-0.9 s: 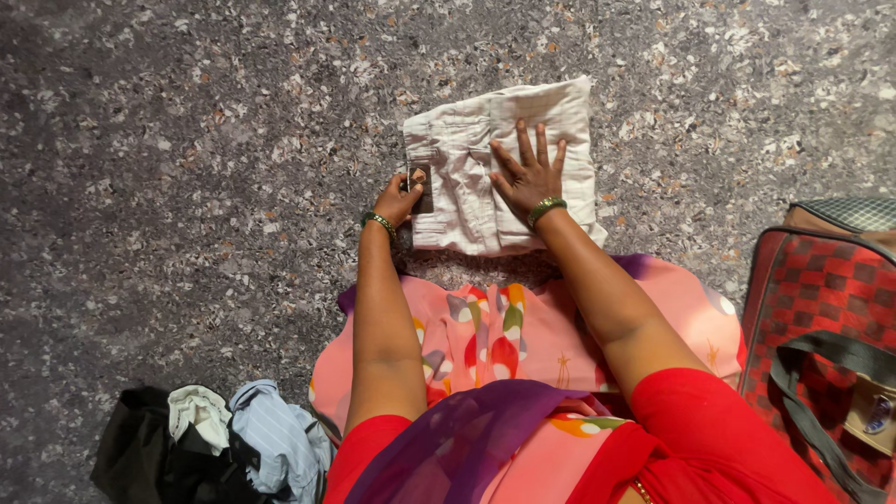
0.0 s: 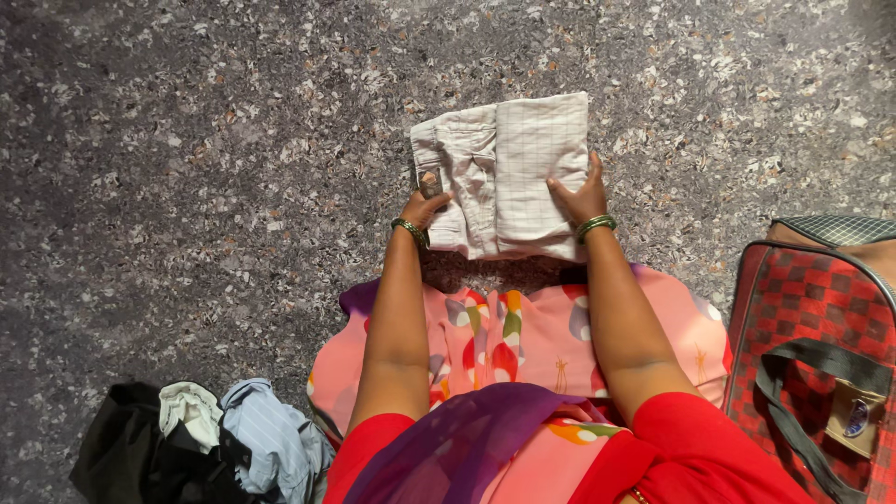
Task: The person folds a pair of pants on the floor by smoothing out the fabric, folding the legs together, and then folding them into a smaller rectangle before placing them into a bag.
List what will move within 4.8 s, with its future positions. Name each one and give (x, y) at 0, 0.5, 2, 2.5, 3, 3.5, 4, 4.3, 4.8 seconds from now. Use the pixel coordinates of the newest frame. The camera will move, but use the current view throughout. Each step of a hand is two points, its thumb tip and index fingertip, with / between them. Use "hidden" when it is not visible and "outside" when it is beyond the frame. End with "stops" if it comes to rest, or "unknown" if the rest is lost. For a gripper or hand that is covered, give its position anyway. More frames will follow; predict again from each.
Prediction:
white checked pants: (503, 176) (494, 180) (512, 180) (516, 177) (512, 179) (516, 187) (513, 187) (516, 208) (527, 211)
left hand: (453, 193)/(449, 192) (452, 204)/(440, 174) (537, 235)/(530, 225) (525, 155)/(517, 121) (535, 149)/(520, 121) (545, 151)/(534, 120) (527, 140)/(528, 114) (546, 191)/(534, 146) (529, 184)/(519, 154)
right hand: (547, 182)/(592, 154) (489, 198)/(484, 169) (504, 140)/(508, 112) (523, 132)/(528, 108) (519, 157)/(530, 129) (490, 228)/(516, 194) (522, 209)/(556, 185) (535, 211)/(573, 187) (523, 217)/(557, 166)

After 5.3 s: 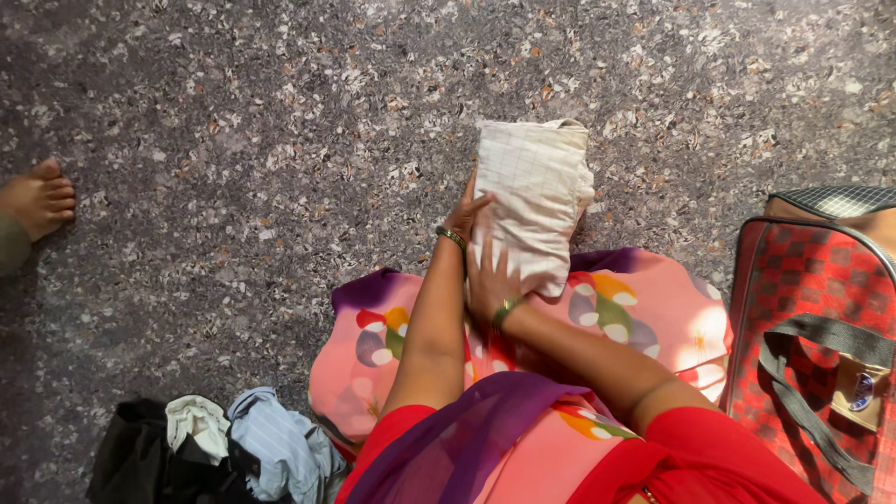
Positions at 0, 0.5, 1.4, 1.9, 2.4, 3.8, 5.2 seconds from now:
white checked pants: (531, 204) (528, 204) (528, 192) (533, 195) (528, 193) outside (815, 365)
left hand: (488, 190)/(482, 166) (500, 189)/(480, 157) (495, 175)/(476, 150) (501, 181)/(474, 158) (502, 181)/(495, 171) (890, 449)/(879, 412) (820, 418)/(783, 362)
right hand: (470, 287)/(475, 250) (499, 188)/(503, 157) (494, 269)/(494, 232) (548, 190)/(581, 168) (553, 181)/(558, 166) outside (829, 359)/(854, 332)

